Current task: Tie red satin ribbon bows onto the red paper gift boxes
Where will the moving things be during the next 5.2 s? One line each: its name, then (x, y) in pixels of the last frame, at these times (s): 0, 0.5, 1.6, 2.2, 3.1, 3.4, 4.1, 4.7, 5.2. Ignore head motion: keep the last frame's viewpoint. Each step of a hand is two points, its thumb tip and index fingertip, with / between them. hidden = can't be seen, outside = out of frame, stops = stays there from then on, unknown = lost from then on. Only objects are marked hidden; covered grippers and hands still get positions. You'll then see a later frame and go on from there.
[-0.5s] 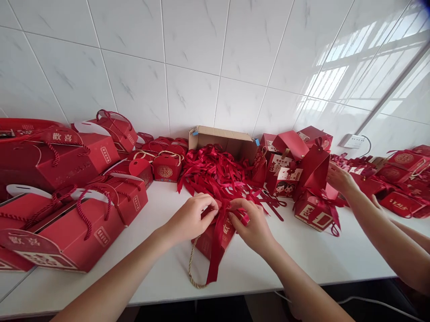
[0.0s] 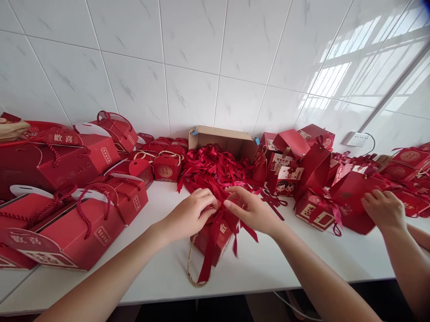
left hand: (214, 208)/(215, 214) (206, 204)/(207, 210) (209, 216)/(214, 216) (208, 212)/(207, 217) (220, 208)/(214, 214) (208, 209)/(212, 217) (224, 207)/(214, 215) (225, 212)/(219, 215) (225, 211)/(220, 214)
right hand: (225, 205)/(225, 199) (228, 216)/(212, 222) (226, 215)/(212, 223) (228, 215)/(213, 224) (229, 214)/(214, 223) (229, 213)/(214, 223) (230, 208)/(232, 204) (235, 202)/(237, 193) (230, 205)/(237, 215)

